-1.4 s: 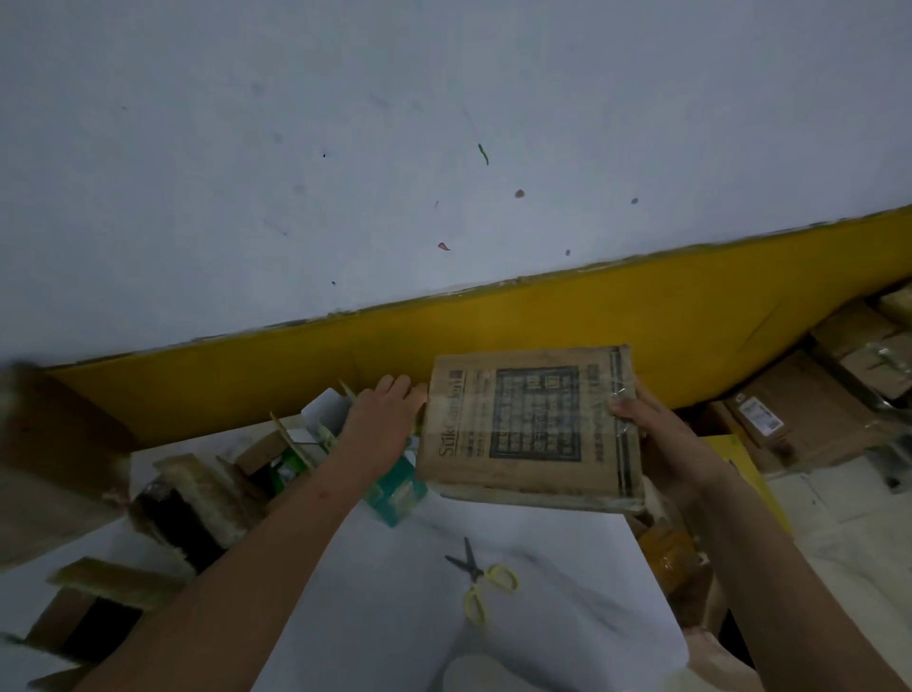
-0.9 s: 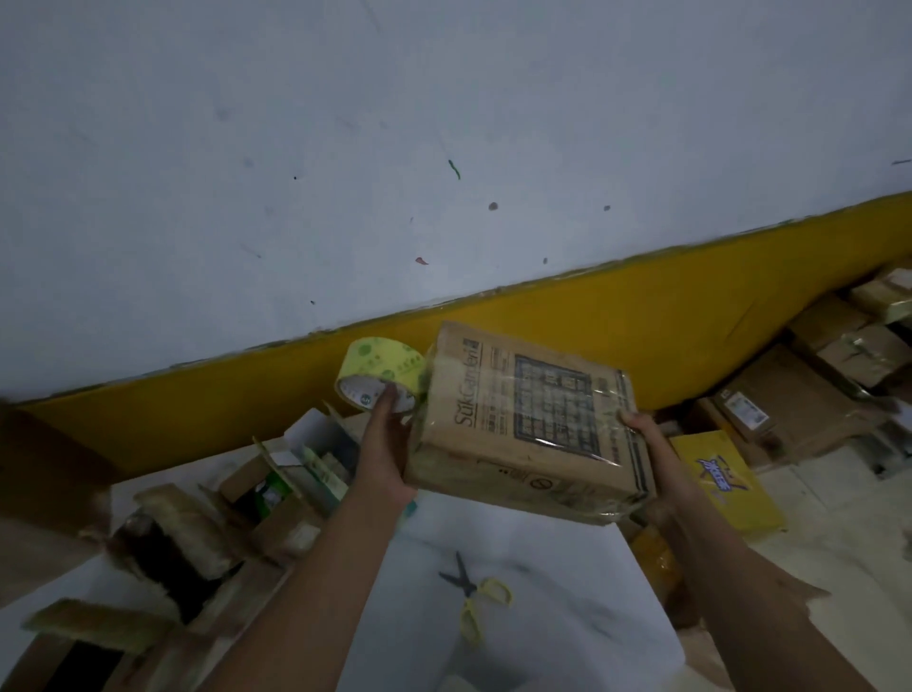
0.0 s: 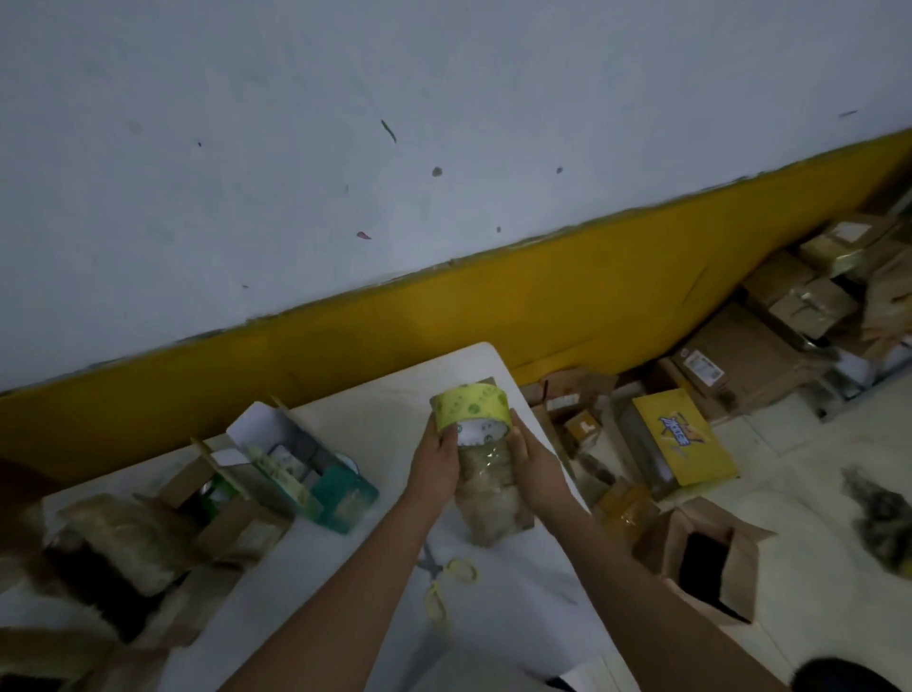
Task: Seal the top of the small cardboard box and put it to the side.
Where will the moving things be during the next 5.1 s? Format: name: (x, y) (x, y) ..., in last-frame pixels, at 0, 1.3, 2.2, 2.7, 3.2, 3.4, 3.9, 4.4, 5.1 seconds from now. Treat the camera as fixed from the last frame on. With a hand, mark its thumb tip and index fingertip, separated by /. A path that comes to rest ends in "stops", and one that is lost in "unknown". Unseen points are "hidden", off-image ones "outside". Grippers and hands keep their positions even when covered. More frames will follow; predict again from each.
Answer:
small brown printed cardboard box: (487, 471) (504, 427) (473, 414) (444, 441) (505, 455) (516, 445) (491, 426) (447, 433) (464, 453)
yellow-green tape roll: (472, 412) (364, 450) (311, 418) (395, 403) (485, 414) (417, 453) (460, 474) (452, 508) (441, 528)
left hand: (451, 420)/(448, 409) (343, 441)/(347, 424) (343, 420)/(381, 409) (384, 405)/(400, 407) (468, 422)/(457, 390) (392, 451)/(403, 435) (430, 502)/(437, 483) (454, 506)/(440, 506) (457, 504)/(438, 492)
right hand: (514, 428)/(512, 412) (541, 388)/(557, 382) (555, 399)/(530, 407) (465, 392)/(462, 400) (533, 414)/(530, 423) (560, 407)/(553, 428) (471, 421)/(548, 387) (447, 446)/(459, 377) (441, 594)/(456, 574)

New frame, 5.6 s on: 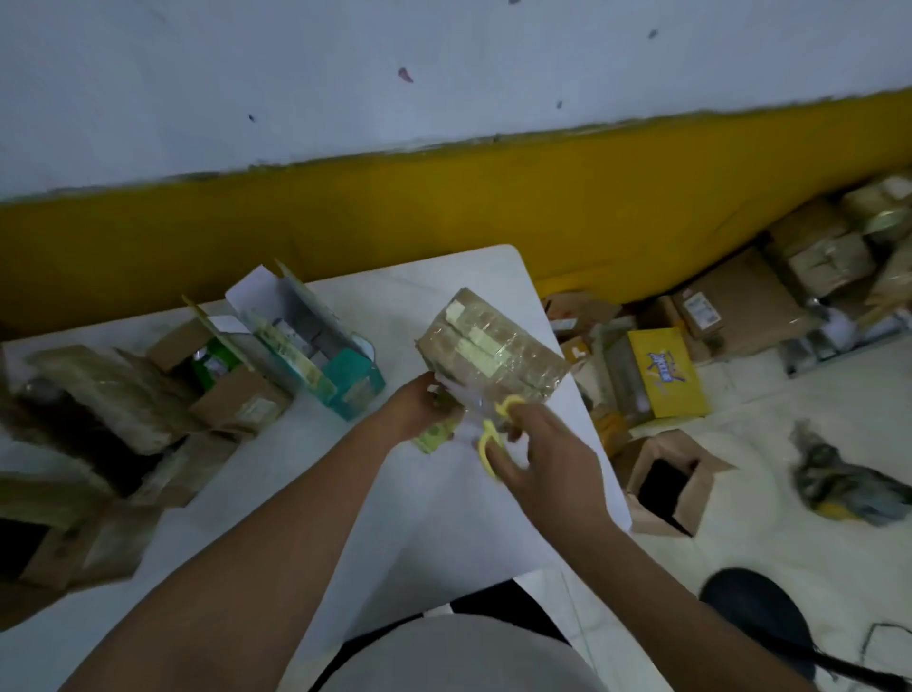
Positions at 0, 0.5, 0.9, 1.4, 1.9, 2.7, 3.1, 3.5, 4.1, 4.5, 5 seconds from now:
small brown printed cardboard box: (492, 354) (491, 362) (501, 356) (512, 339) (504, 334) stops
yellow-green tape roll: (436, 427) (451, 435) (457, 440) (454, 424) (430, 440) (381, 508) (366, 533) (290, 610) outside outside hidden
yellow-handled scissors: (489, 425) (487, 287) (502, 280) (534, 419) (500, 410) (496, 452) (464, 474) (460, 466) stops
left hand: (461, 416)/(453, 396) (471, 417)/(470, 393) (492, 407)/(492, 352) (487, 397)/(485, 332) (463, 417)/(461, 411) (409, 477)/(404, 473) (381, 496)/(381, 493) (305, 565)/(300, 555) outside (213, 686)/(177, 688) (195, 653)/outside
right hand: (484, 439)/(502, 424) (485, 306)/(498, 285) (489, 292)/(501, 291) (529, 417)/(550, 427) (489, 411)/(505, 438) (477, 475)/(509, 464) (459, 498)/(489, 466) (262, 563)/(276, 531) (203, 681)/(201, 680) (207, 662)/(221, 625) (225, 622)/(249, 603)

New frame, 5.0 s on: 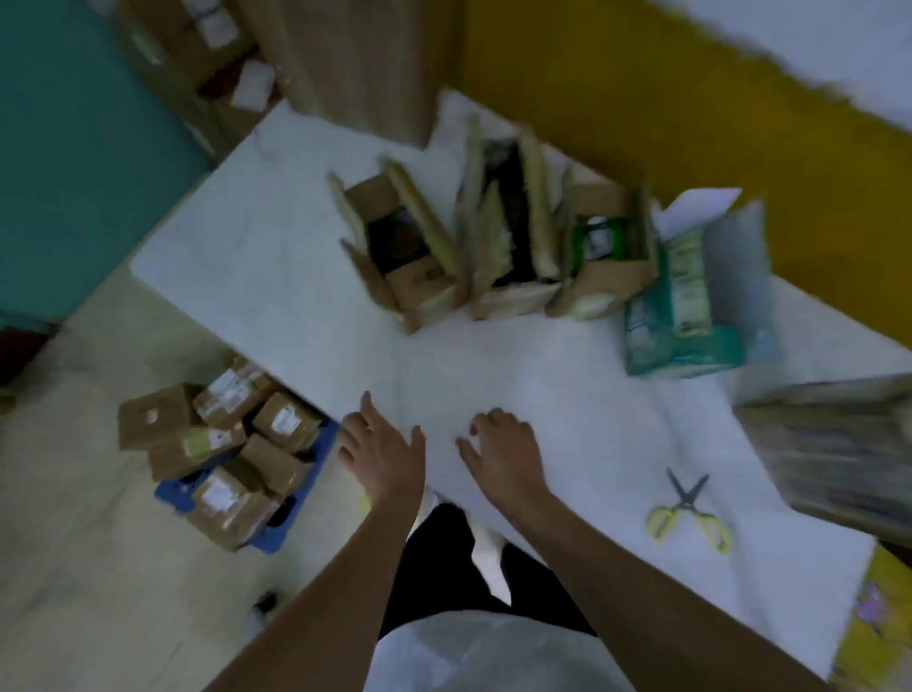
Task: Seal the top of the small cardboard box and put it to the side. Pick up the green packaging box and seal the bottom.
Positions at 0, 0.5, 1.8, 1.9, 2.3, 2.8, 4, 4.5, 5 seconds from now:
small brown printed cardboard box: (841, 454) (824, 432) (800, 394) (793, 385) (766, 430) (756, 449) (794, 417) (823, 423) (900, 398)
left hand: (419, 427)/(364, 399) outside (898, 459)/outside (879, 466)/outside (891, 518)/outside outside outside outside outside
right hand: (460, 432)/(475, 434) outside outside outside outside outside outside outside outside

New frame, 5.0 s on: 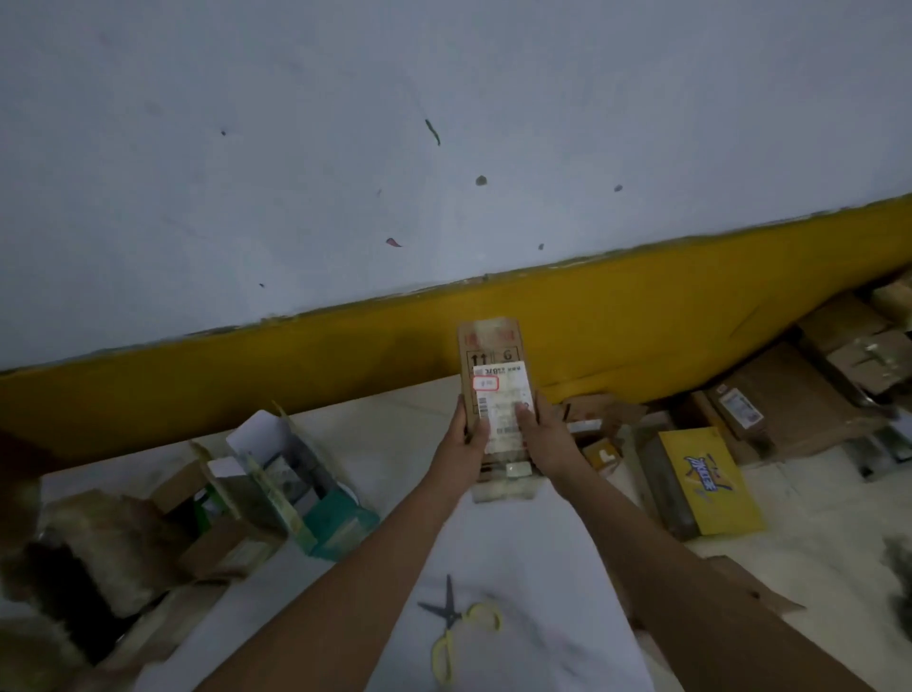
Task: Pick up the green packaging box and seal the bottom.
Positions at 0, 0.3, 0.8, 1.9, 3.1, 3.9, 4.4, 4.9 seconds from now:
small brown printed cardboard box: (499, 407) (502, 404) (519, 401) stops
yellow-green tape roll: hidden hidden hidden outside outside outside outside (320, 681)
green packaging box: (296, 482) (296, 482) (280, 461) (314, 636) (295, 646) (295, 646) (295, 646) (305, 646)
left hand: (488, 416)/(478, 386) (502, 411)/(489, 392) (316, 440)/(319, 434) outside/(237, 663) outside outside (211, 601)/(219, 565) (326, 600)/(288, 508)
right hand: (513, 400)/(513, 391) (511, 389)/(519, 377) (380, 421)/(395, 401) (333, 608)/(384, 542) outside outside (248, 578)/(247, 596) (360, 576)/(349, 596)

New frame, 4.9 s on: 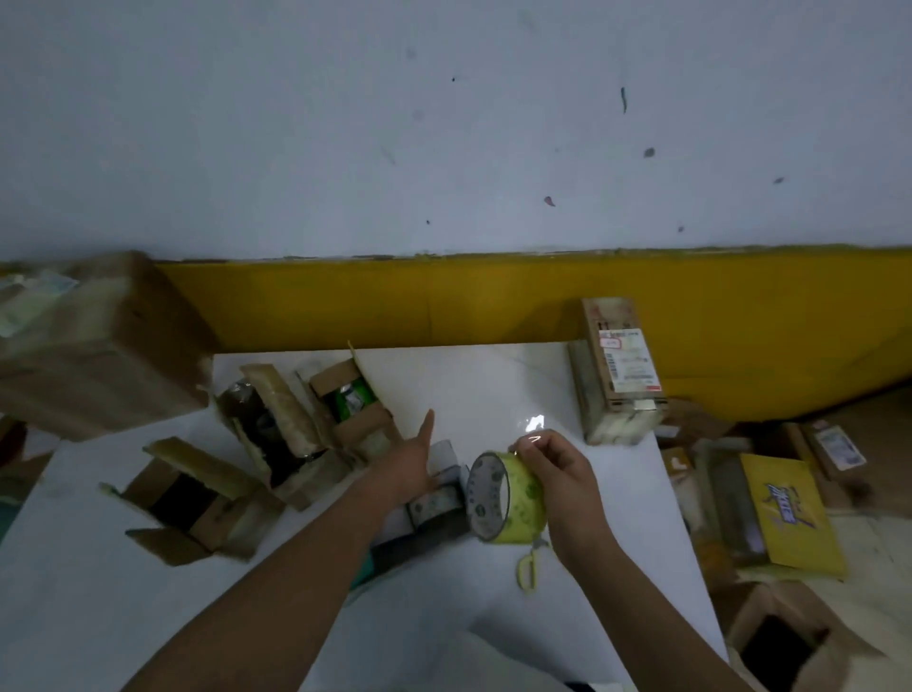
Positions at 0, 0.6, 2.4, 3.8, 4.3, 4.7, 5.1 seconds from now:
yellow-green tape roll: (506, 498) (503, 604) (514, 617) (524, 604) (519, 579) (522, 568) (520, 568)
green packaging box: (423, 521) (504, 487) (536, 509) (537, 492) (530, 486) (528, 477) (522, 474)
left hand: (452, 485)/(427, 407) (456, 492)/(453, 495) (490, 574)/(499, 585) (511, 535)/(498, 552) (501, 521)/(492, 528) (455, 511)/(433, 498) (523, 539)/(497, 530)
right hand: (519, 448)/(514, 457) (481, 532)/(479, 534) (489, 561)/(508, 560) (509, 560)/(501, 603) (522, 543)/(517, 565) (517, 520)/(520, 528) (515, 522)/(515, 536)

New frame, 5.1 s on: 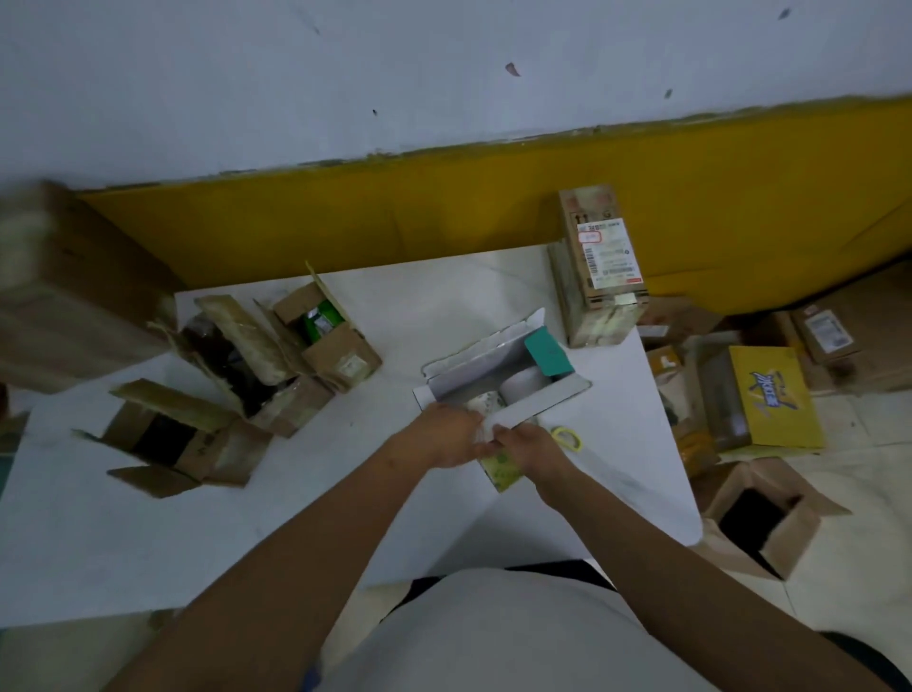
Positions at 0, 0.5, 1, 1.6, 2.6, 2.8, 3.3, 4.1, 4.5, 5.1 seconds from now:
yellow-green tape roll: (500, 468) (502, 454) (497, 461) (497, 458) (464, 438) (464, 438) (459, 437) (456, 438) (456, 441) (453, 453)
yellow-handled scissors: (561, 437) (561, 437) (561, 437) (561, 437) (546, 432) (541, 439) (539, 447) (425, 360) (445, 331) (467, 418)
left hand: (502, 442)/(477, 436) (482, 435)/(473, 446) (466, 407)/(466, 421) (498, 429)/(472, 381) (457, 401)/(426, 419) (458, 401)/(435, 421) (462, 404)/(460, 417) (460, 418)/(446, 418) (470, 416)/(460, 405) (464, 417)/(455, 404)
right hand: (493, 427)/(495, 440) (484, 431)/(474, 440) (479, 429)/(478, 455) (516, 401)/(495, 421) (550, 469)/(560, 439) (545, 463)/(561, 444) (536, 470)/(561, 465) (443, 382)/(445, 372) (449, 352)/(473, 354) (475, 432)/(507, 433)

